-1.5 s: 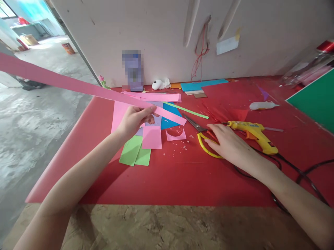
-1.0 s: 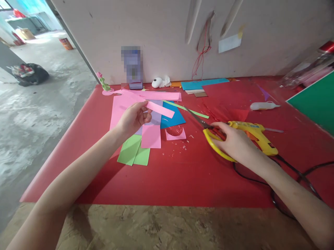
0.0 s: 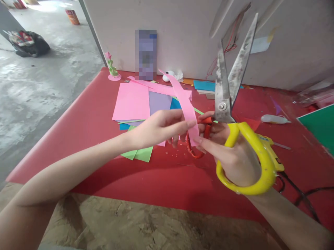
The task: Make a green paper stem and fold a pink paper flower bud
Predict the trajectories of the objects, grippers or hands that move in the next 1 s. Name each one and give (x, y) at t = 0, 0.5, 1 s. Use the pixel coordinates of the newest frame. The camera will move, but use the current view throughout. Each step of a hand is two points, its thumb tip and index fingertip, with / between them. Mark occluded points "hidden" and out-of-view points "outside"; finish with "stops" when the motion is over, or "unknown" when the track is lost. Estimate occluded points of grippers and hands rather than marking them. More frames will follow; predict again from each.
scissors with yellow and red handles: (230, 124) (238, 123) (208, 148)
wide pink paper strip: (184, 101) (185, 94) (165, 67)
left hand: (196, 121)/(188, 134) (191, 119)/(181, 134) (179, 92)/(169, 111)
right hand: (195, 136)/(198, 124) (206, 125)/(204, 119) (192, 149)/(185, 143)

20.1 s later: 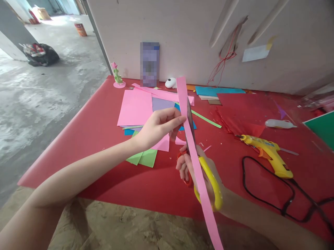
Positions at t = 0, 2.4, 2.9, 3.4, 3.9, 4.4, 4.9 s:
scissors with yellow and red handles: hidden (197, 154) (212, 134) (225, 117) (209, 128) (205, 130) (205, 130)
wide pink paper strip: (197, 168) (188, 177) (188, 181) (122, 156) (120, 159) stops
thin pink paper strip: hidden hidden hidden (187, 140) (188, 143) (191, 137) (181, 142)
left hand: (187, 118)/(178, 127) (190, 123)/(177, 134) (191, 128)/(181, 138) (140, 115)/(133, 120) (156, 133)/(153, 133) (168, 117)/(168, 113) (173, 106)/(170, 111)

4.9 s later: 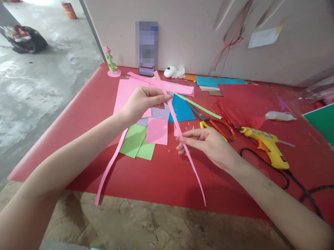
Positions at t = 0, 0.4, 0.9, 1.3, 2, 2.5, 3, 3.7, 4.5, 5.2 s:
wide pink paper strip: (116, 153) (116, 153) (116, 153) (116, 153) (116, 153) (116, 153) (117, 146) (165, 174) (161, 124) (158, 126)
thin pink paper strip: (180, 134) (162, 116) (151, 105) (149, 104) (149, 101) (169, 106) stops
left hand: (172, 95)/(168, 101) (154, 78)/(147, 84) (145, 72)/(139, 79) (134, 73)/(134, 75) (129, 70)/(131, 73) (140, 107)/(131, 107) (146, 107)/(141, 111) (189, 128)/(186, 129) (153, 79)/(149, 81) (152, 83)/(149, 82)
right hand: (178, 139)/(177, 143) (171, 144)/(171, 148) (170, 148)/(170, 152) (170, 149)/(170, 153) (173, 142)/(178, 148) (193, 124)/(191, 119) (190, 125)/(187, 127) (178, 134)/(182, 146) (163, 157)/(167, 163) (166, 158)/(169, 164)

